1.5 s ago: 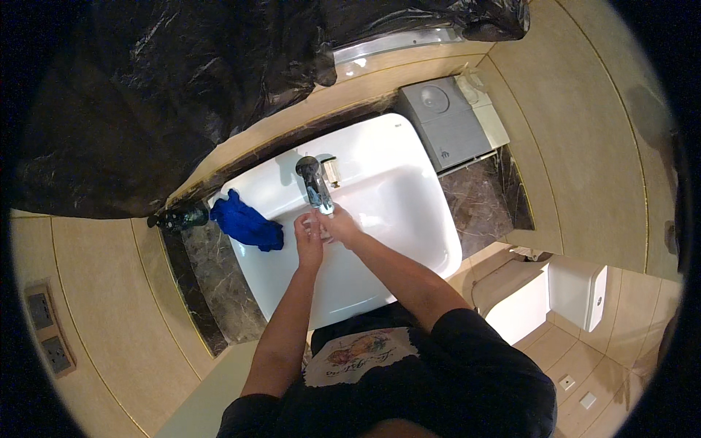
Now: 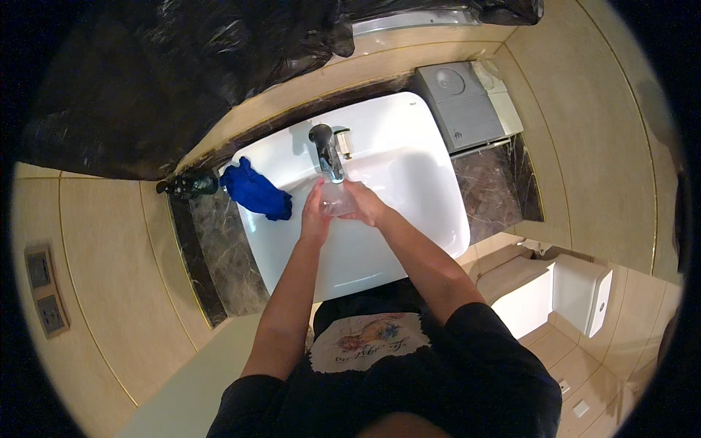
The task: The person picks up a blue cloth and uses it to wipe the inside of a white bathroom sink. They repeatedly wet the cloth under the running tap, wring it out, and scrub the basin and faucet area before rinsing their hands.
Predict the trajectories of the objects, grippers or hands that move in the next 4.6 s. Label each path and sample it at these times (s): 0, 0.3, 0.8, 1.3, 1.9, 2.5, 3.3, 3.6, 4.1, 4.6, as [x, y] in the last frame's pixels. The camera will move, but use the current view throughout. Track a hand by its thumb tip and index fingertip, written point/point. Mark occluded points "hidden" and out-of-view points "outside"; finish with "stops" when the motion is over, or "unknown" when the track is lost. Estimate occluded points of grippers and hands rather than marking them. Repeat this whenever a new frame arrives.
clear glass cup: [336, 199] [345, 195] [342, 189] [339, 196] [352, 192] [351, 195] [335, 201] [343, 200] [350, 197] [391, 140]
left hand: [315, 187]/[324, 179] [308, 186]/[326, 179] [303, 183]/[324, 178] [304, 185]/[319, 185] [332, 185]/[342, 182] [334, 191]/[343, 193] [334, 206]/[338, 202] [335, 199]/[340, 197] [335, 200]/[342, 202] [336, 210]/[344, 211]
right hand: [347, 176]/[336, 187] [356, 172]/[339, 180] [355, 173]/[337, 177] [350, 177]/[332, 185] [354, 190]/[367, 176] [344, 199]/[355, 175] [320, 197]/[325, 193] [345, 182]/[341, 182] [344, 211]/[357, 181] [377, 157]/[392, 125]

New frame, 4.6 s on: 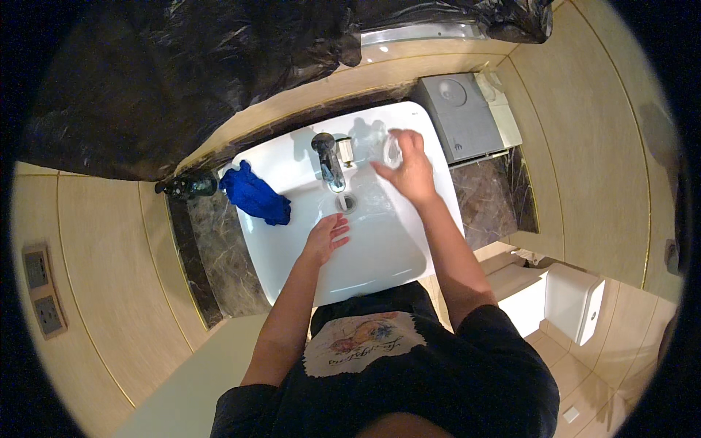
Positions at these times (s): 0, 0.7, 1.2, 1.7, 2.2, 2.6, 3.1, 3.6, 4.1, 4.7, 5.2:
clear glass cup: [392, 150] [374, 128] stops
clear glass cup: [490, 83] [490, 83] [487, 77] [489, 126] [340, 207] [338, 202] [341, 201] [338, 205] [338, 208] [344, 207] [348, 204]
left hand: [334, 216]/[342, 217] [331, 226]/[338, 226] [331, 230]/[337, 230] [333, 211]/[340, 212] [327, 203]/[333, 202] [334, 208]/[338, 204] [318, 203]/[327, 201] [322, 206]/[332, 202] [317, 199]/[326, 202] [332, 190]/[351, 189] [334, 191]/[344, 190]
right hand: [378, 166]/[394, 135] [369, 147]/[376, 99] [475, 82]/[497, 67] [466, 130]/[489, 110] [338, 195]/[345, 190] [332, 200]/[332, 190] [341, 180]/[328, 183] [333, 206]/[335, 195] [336, 192]/[326, 200] [338, 204]/[339, 189] [345, 187]/[345, 190]

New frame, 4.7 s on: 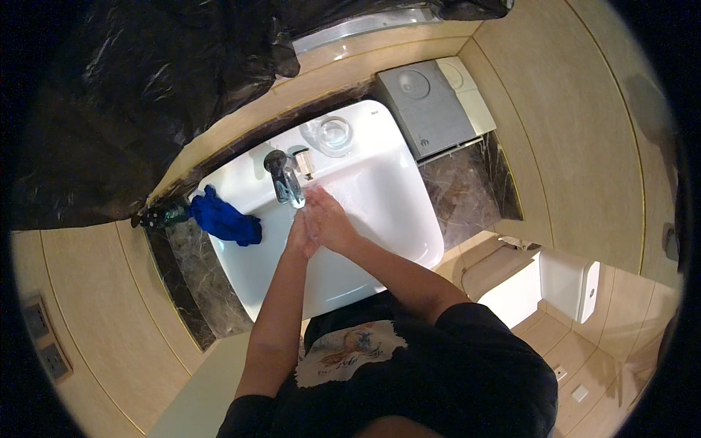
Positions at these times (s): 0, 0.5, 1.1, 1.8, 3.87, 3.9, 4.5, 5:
clear glass cup: [312, 219] [315, 216] [305, 220] [305, 222] [329, 220] [331, 220] [369, 129] [363, 126]
left hand: [299, 203]/[318, 199] [298, 205]/[310, 202] [287, 212]/[298, 208] [283, 213]/[297, 210] [280, 219]/[294, 216] [280, 221]/[294, 217] [278, 240]/[284, 237] [257, 246]/[245, 240]
right hand: [305, 218]/[305, 202] [311, 199]/[312, 200] [292, 210]/[297, 204] [296, 214]/[306, 203] [333, 234]/[336, 198] [334, 233]/[338, 197] [370, 148]/[366, 111] [369, 144]/[370, 96]

